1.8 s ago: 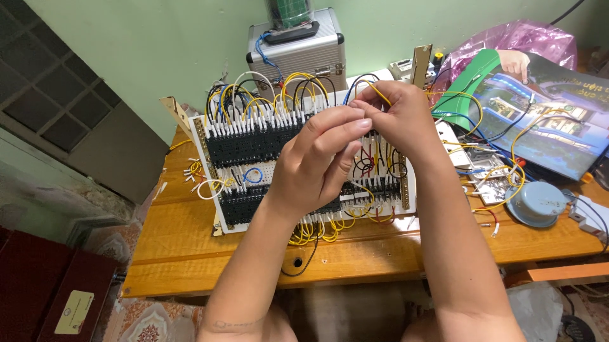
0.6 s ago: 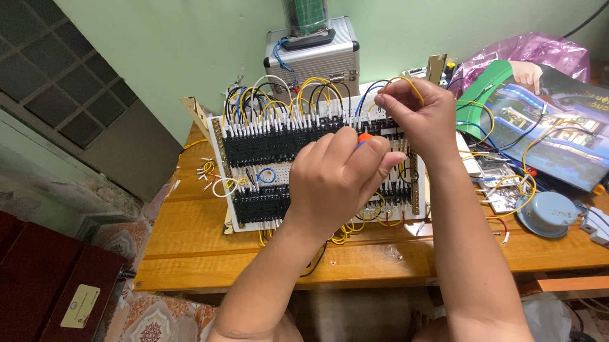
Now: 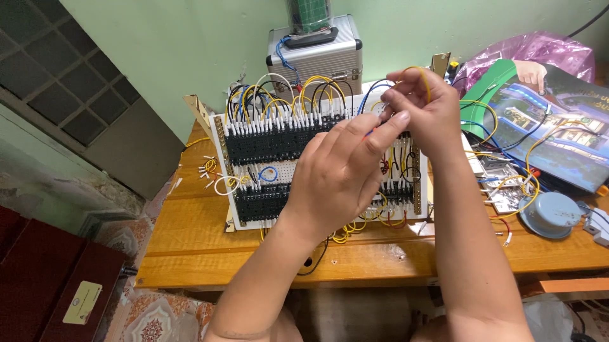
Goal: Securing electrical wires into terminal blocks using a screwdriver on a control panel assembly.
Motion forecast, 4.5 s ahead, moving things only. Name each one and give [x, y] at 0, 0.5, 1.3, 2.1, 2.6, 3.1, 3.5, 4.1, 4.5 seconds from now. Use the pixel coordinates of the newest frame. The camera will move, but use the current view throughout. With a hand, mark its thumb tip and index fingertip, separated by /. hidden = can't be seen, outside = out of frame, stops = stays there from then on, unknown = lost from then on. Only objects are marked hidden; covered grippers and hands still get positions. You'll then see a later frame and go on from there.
orange and blue screwdriver: [369, 134] [370, 140] [371, 150] [373, 164] [370, 158] [367, 152] [364, 148] [382, 150] hidden
short yellow wire: [423, 78] [416, 87] [368, 104] [367, 106] [366, 108] [370, 104] stops
left hand: [378, 158]/[401, 121] [382, 158]/[403, 123] [363, 160]/[388, 125] [393, 161]/[390, 129] [380, 186]/[414, 155] [367, 186]/[388, 149] [373, 154]/[396, 150] [369, 161]/[410, 144] [377, 167]/[401, 145]
right hand: [385, 94]/[390, 82] [374, 104]/[380, 103] [366, 113]/[374, 113] [363, 116]/[373, 119] [366, 115]/[372, 124] [364, 115]/[370, 116] stops

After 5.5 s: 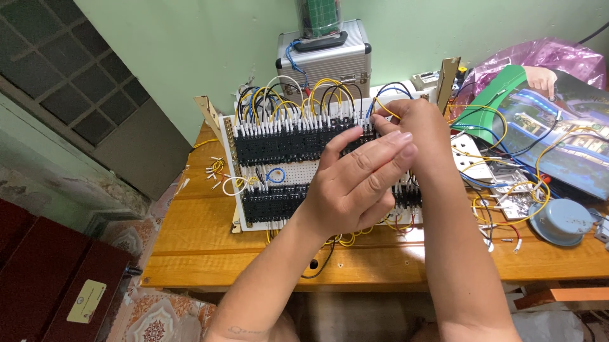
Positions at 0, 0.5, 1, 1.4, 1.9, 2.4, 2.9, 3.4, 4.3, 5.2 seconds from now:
orange and blue screwdriver: hidden [380, 164] [384, 158] [391, 163] [399, 151] [408, 139] hidden hidden [403, 126] [393, 133]
short yellow wire: [383, 107] [382, 106] [385, 107] [399, 110] [405, 90] [408, 88] [398, 88] [396, 90] [398, 88] [392, 93]
left hand: [386, 182]/[410, 154] [390, 189]/[414, 152] [384, 185]/[423, 143] [394, 169]/[408, 132] [418, 170]/[423, 146] [420, 147]/[422, 118] [435, 155]/[470, 137] [442, 161]/[430, 122] [404, 141]/[395, 119] [399, 143]/[389, 120]
right hand: [373, 119]/[381, 119] [374, 119]/[380, 119] [375, 122]/[377, 115] [424, 125]/[422, 137] [421, 121]/[419, 108] [422, 111]/[425, 98] [410, 111]/[414, 100] [408, 113]/[409, 107] [412, 108]/[413, 102] [419, 114]/[408, 107]

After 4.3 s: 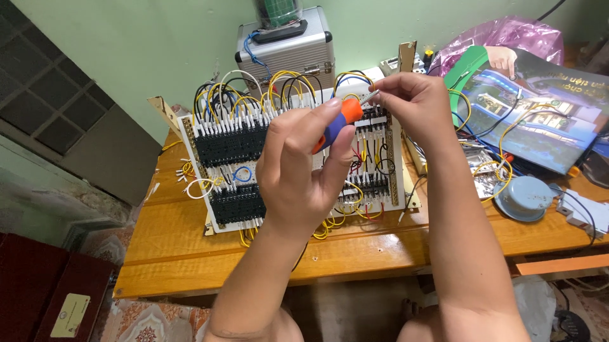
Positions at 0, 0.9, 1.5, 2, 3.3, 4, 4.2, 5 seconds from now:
orange and blue screwdriver: [343, 118] [335, 125] [332, 125] [340, 118] [379, 145] [391, 155] [376, 148] [378, 147]
short yellow wire: [355, 76] [344, 83] [342, 83] [344, 80] [351, 77] [334, 79] stops
left hand: [347, 132]/[332, 111] [342, 135]/[327, 112] [339, 133]/[325, 113] [356, 134]/[324, 99] [391, 146]/[399, 115] [399, 172]/[430, 152] [388, 153]/[411, 146] [407, 169]/[420, 163]
right hand: [370, 96]/[371, 89] [378, 101]/[367, 95] [379, 104]/[365, 95] [368, 103]/[370, 99] [369, 103]/[371, 97] [367, 102]/[372, 104] stops

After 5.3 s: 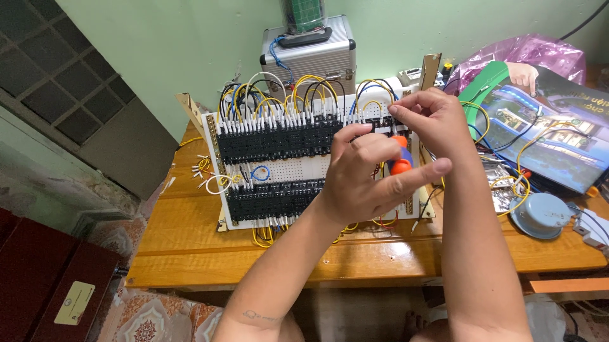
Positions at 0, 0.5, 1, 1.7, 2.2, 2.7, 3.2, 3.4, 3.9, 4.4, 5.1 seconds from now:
orange and blue screwdriver: [401, 155] [402, 153] [425, 162] [427, 156] [422, 157] [412, 154] [431, 156] [425, 177] [358, 230] [330, 257] [296, 273]
yellow wire with white ends: hidden hidden hidden hidden hidden hidden hidden hidden hidden [499, 138] [456, 165]
left hand: [413, 175]/[440, 166] [410, 167]/[436, 161] [444, 154]/[482, 178] [422, 176]/[452, 165] [447, 185]/[458, 164] [430, 163]/[457, 173] [454, 177]/[475, 184] [437, 187]/[473, 203] [339, 225]/[350, 209] [312, 247]/[309, 230] [302, 228]/[317, 223]
right hand: [391, 108]/[394, 110] [391, 108]/[394, 108] [391, 110]/[393, 110] [390, 110]/[392, 107] [391, 109]/[394, 107] [393, 109]/[395, 107] [391, 110]/[392, 104] [456, 103]/[459, 92] [510, 189]/[506, 179] [514, 147]/[518, 144] [464, 141]/[464, 146]

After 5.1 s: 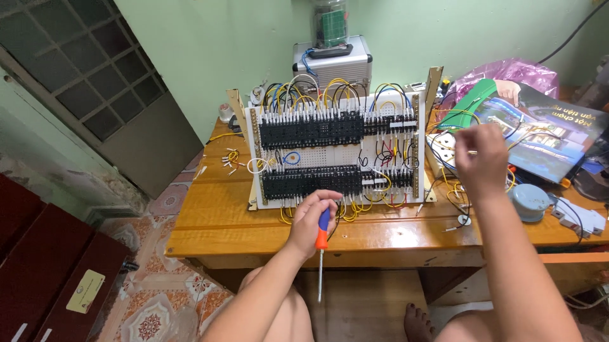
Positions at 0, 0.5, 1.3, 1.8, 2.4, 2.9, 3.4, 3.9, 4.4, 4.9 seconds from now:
orange and blue screwdriver: [323, 239] [349, 257] [341, 237] [328, 242] [322, 243] [307, 241] [320, 250] [314, 252] [294, 217] [336, 123]
yellow wire with white ends: [455, 156] [438, 180] [355, 214] [332, 216] [341, 207] [334, 199] [350, 193] [354, 195] [350, 202] [365, 159]
left hand: [328, 202]/[341, 199] [364, 211]/[378, 206] [350, 200]/[343, 179] [320, 199]/[312, 181] [317, 209]/[318, 202] [309, 201]/[309, 203] [322, 209]/[325, 206] [317, 212]/[324, 214] [284, 207]/[266, 180] [359, 134]/[362, 117]
right hand: [461, 136]/[461, 141] [440, 175]/[439, 179] [354, 226]/[352, 210] [346, 220]/[344, 218] [337, 214]/[327, 209] [376, 185]/[362, 180] [388, 164]/[375, 157] [395, 163]/[379, 154] [370, 174]/[361, 161] [352, 155]/[355, 149]

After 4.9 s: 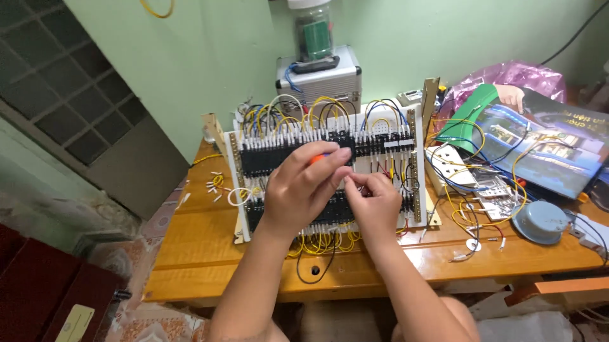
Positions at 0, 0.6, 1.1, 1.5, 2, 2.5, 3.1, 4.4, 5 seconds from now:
orange and blue screwdriver: [319, 160] [333, 163] [359, 189] [352, 176] [346, 168] [353, 170] hidden [354, 173] [306, 178]
yellow wire with white ends: [358, 186] [359, 191] hidden hidden hidden hidden hidden hidden [351, 203]
left hand: [346, 170]/[347, 154] [357, 171]/[362, 154] [365, 194]/[396, 199] [367, 191]/[389, 170] [359, 184]/[378, 154] [367, 185]/[375, 168] [355, 199]/[367, 160] [358, 182]/[375, 169] [315, 176]/[327, 160]
right hand: [344, 181]/[346, 175] [350, 175]/[352, 184] [353, 175]/[345, 177] [364, 183]/[362, 188] [359, 179]/[356, 183] [357, 180]/[361, 174] [358, 173]/[359, 167] [350, 174]/[358, 179] [345, 178]/[347, 165]

